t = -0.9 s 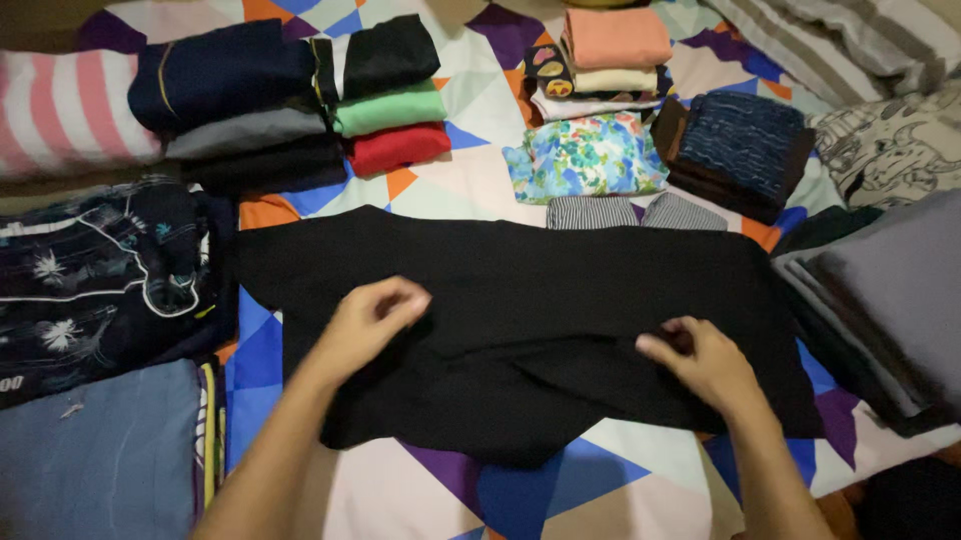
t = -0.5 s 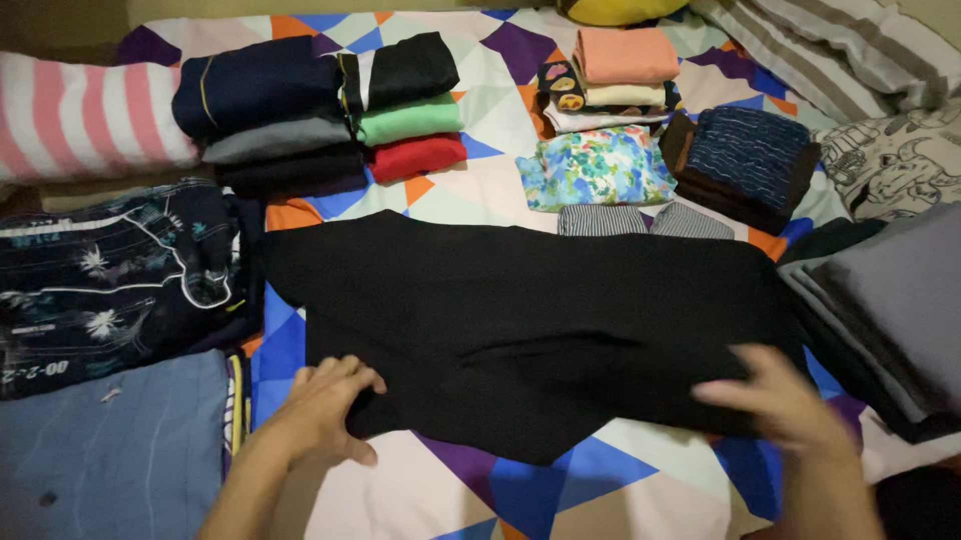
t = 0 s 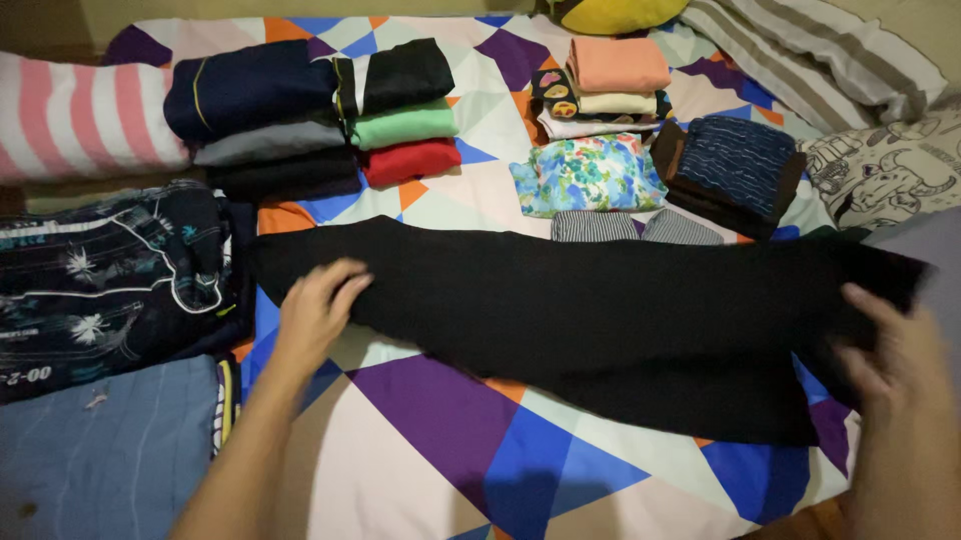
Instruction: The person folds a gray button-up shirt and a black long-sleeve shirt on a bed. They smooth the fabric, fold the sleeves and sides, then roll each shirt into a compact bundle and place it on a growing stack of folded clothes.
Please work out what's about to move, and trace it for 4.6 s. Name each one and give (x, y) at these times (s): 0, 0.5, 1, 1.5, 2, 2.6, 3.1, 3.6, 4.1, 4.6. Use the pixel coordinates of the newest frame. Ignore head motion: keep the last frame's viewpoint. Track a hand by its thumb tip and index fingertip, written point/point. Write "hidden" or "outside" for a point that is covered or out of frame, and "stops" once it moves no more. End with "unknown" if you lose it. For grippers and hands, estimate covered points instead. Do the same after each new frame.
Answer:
black shirt: (563, 315) (550, 314) (551, 312) (550, 315) (549, 310) (549, 310) (545, 317) (498, 359) (464, 359) (511, 362)
left hand: (362, 281)/(359, 271) (376, 295)/(355, 270) (374, 260)/(359, 254) (374, 269)/(357, 261) (383, 263)/(373, 243) (363, 292)/(317, 275) (368, 265)/(347, 259) (313, 348)/(272, 326) (273, 328)/(216, 302) (356, 307)/(307, 272)
right hand: (849, 295)/(864, 270) (788, 329)/(800, 321) (760, 330)/(795, 323) (753, 324)/(780, 311) (731, 300)/(760, 285) (701, 319)/(734, 296) (709, 360)/(704, 322) (616, 389)/(633, 347) (532, 441)/(524, 406) (451, 363)/(464, 322)

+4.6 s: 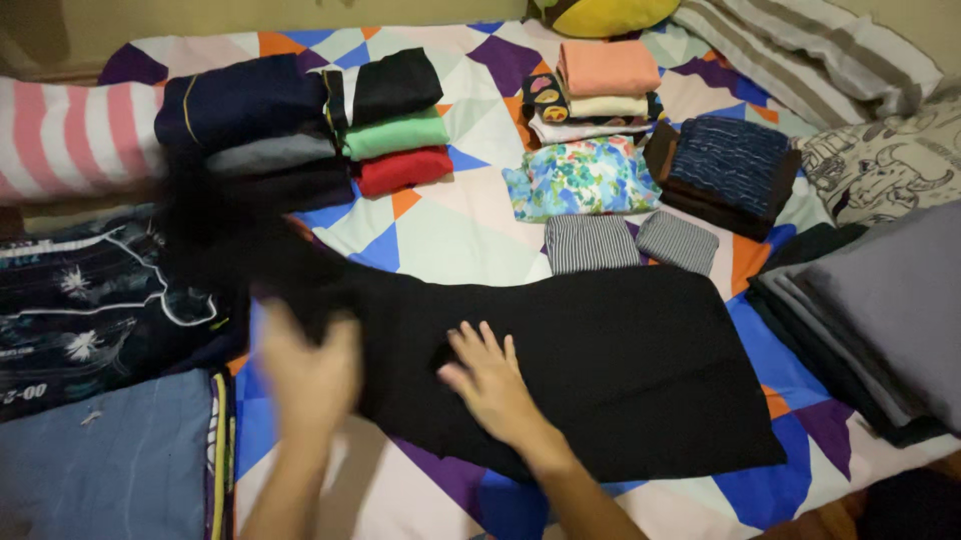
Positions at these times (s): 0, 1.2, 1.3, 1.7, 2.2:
black shirt: (503, 368) (601, 375) (604, 369) (606, 374) (613, 374)
left hand: (345, 317)/(296, 283) (521, 417)/(551, 355) (519, 411)/(552, 357) (537, 424)/(578, 361) (596, 429)/(588, 373)
right hand: (444, 370)/(457, 328) (694, 341)/(689, 333) (684, 341)/(678, 340) (651, 365)/(708, 347) (614, 347)/(641, 314)

